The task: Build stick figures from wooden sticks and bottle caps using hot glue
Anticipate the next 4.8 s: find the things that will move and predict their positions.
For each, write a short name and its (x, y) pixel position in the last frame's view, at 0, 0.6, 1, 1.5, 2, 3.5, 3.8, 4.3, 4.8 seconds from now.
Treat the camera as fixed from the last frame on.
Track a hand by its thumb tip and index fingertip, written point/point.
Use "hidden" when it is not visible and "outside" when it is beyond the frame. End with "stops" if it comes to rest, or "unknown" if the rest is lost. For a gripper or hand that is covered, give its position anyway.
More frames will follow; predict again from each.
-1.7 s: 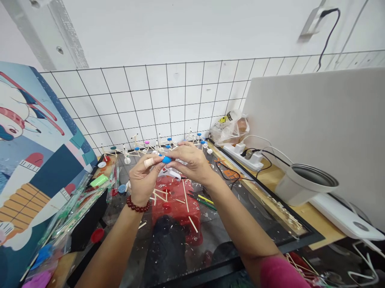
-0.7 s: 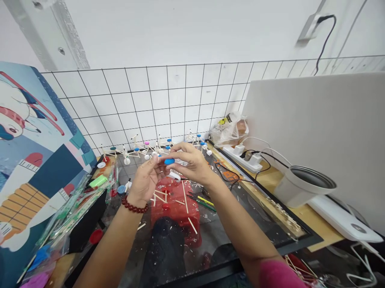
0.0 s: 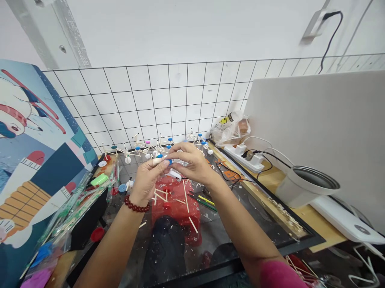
blue bottle cap: (170, 162) (167, 163) (168, 163) (170, 161) (159, 154) (166, 155) stops
left hand: (169, 161)/(168, 160) (172, 164)/(172, 163) (173, 165)/(173, 164) (168, 163)/(168, 159) (161, 155)/(160, 155) (162, 158)/(160, 153) (164, 161)/(159, 154) stops
right hand: (170, 163)/(166, 159) (169, 167)/(164, 164) (169, 168)/(164, 164) (170, 165)/(165, 159) (158, 181)/(158, 144) (169, 159)/(164, 152) stops

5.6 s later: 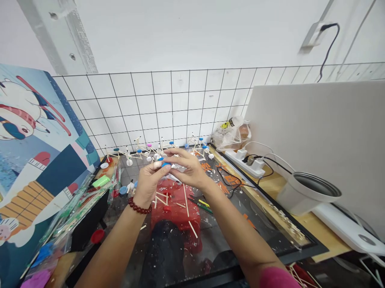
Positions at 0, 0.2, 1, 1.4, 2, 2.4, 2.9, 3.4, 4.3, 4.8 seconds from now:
left hand: (171, 166)/(170, 164) (171, 166)/(170, 163) (161, 157)/(164, 162) (169, 165)/(168, 167) (162, 159)/(166, 162) (166, 163)/(165, 159) (168, 166)/(167, 159) stops

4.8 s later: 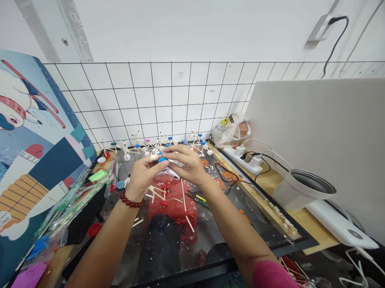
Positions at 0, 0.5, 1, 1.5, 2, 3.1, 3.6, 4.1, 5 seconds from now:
blue bottle cap: (162, 160) (162, 160) (162, 160) (167, 155) (165, 158) (165, 156) (169, 150) (170, 149) (165, 156)
left hand: (169, 162)/(167, 158) (168, 162)/(167, 158) (167, 161)/(166, 159) (164, 162)/(161, 152) (163, 162)/(163, 156) (162, 160)/(158, 152) (140, 145)/(159, 146) (143, 146)/(159, 145) (163, 161)/(163, 152)
right hand: (167, 163)/(162, 158) (167, 163)/(162, 158) (166, 163)/(162, 158) (169, 159)/(166, 152) (167, 162)/(163, 156) (168, 161)/(164, 155) (171, 154)/(168, 149) (171, 153)/(169, 148) (169, 159)/(163, 154)

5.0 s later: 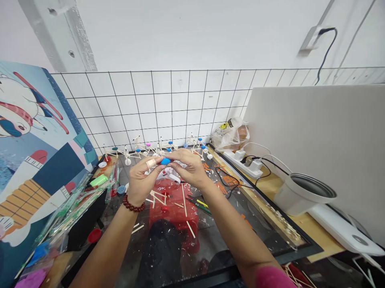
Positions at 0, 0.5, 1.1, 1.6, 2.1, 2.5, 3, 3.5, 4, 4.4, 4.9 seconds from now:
left hand: (164, 166)/(164, 157) (164, 168)/(162, 162) (163, 170)/(161, 162) (164, 170)/(163, 162) (163, 169)/(163, 162) (163, 170)/(162, 161) (162, 170)/(160, 162) (163, 170)/(160, 161) (163, 170)/(160, 159) (163, 169)/(161, 163) (169, 169)/(168, 166)
right hand: (169, 164)/(164, 159) (170, 165)/(165, 159) (169, 166)/(164, 162) (169, 168)/(163, 163) (169, 168)/(162, 163) (167, 169)/(162, 163) (166, 171)/(161, 165) (166, 171)/(159, 163) (166, 171)/(160, 161) (167, 168)/(162, 162) (170, 166)/(161, 162)

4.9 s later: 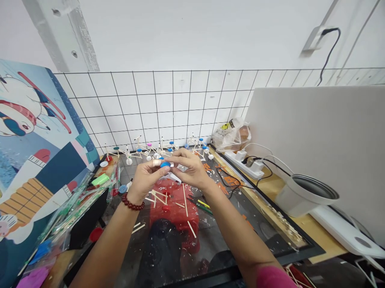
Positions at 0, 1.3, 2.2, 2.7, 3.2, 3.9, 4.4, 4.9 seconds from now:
blue bottle cap: (165, 164) (168, 164) (161, 156) stops
left hand: (171, 168)/(170, 165) (161, 159)/(163, 156) (160, 158)/(161, 158) (161, 159)/(161, 157) (160, 158)/(160, 157) (158, 156)/(160, 157) (161, 159)/(160, 157) (159, 156)/(160, 156)
right hand: (171, 166)/(163, 162) (169, 167)/(164, 160) (165, 175)/(163, 152) (165, 176)/(162, 153) (163, 178)/(162, 151) (160, 180)/(160, 151) (162, 179)/(161, 152) (161, 180)/(162, 149)

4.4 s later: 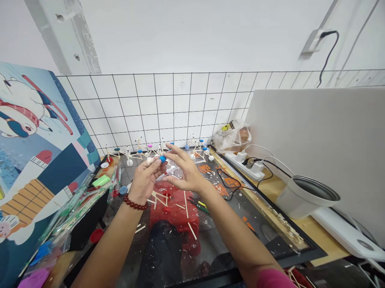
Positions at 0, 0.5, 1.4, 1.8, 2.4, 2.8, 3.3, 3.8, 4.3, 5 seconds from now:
left hand: (162, 161)/(161, 158) (159, 158)/(160, 157) (163, 161)/(163, 160) (160, 158)/(163, 160) (166, 162)/(165, 160) (160, 159)/(160, 159) (160, 160)/(154, 155) (160, 159)/(152, 150) (161, 161)/(149, 149) (166, 167)/(162, 158)
right hand: (163, 181)/(162, 154) (161, 181)/(163, 151) (163, 176)/(164, 152) (168, 167)/(163, 160) (169, 166)/(165, 160) (167, 166)/(165, 158) (168, 167)/(167, 158) (168, 166)/(167, 158) (169, 165)/(168, 158) (168, 169)/(166, 162)

